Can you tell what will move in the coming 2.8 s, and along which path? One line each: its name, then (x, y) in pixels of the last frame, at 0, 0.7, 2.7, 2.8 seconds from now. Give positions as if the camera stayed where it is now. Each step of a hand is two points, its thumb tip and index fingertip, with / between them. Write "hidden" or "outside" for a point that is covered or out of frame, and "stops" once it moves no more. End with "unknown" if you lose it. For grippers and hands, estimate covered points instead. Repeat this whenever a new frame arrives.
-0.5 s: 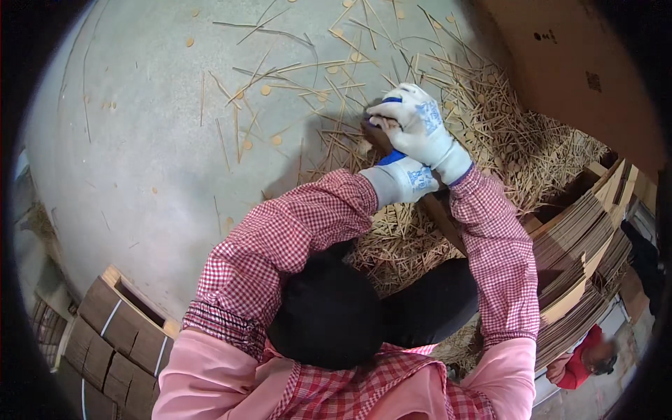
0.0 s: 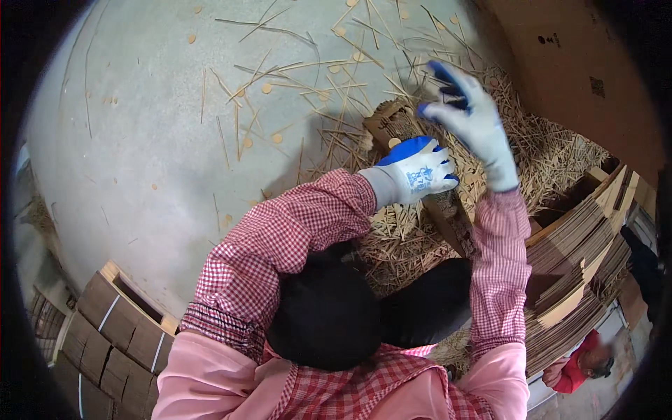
stack of slotted cardboard sheets: (437, 199) (435, 199) (487, 191) (490, 193)
left hand: (430, 189)/(439, 181) (428, 189)/(440, 182) (447, 191)/(458, 180) (454, 203)/(463, 185)
right hand: (428, 109)/(437, 65) (475, 65)/(459, 58) (482, 260)/(494, 224) (484, 261)/(496, 225)

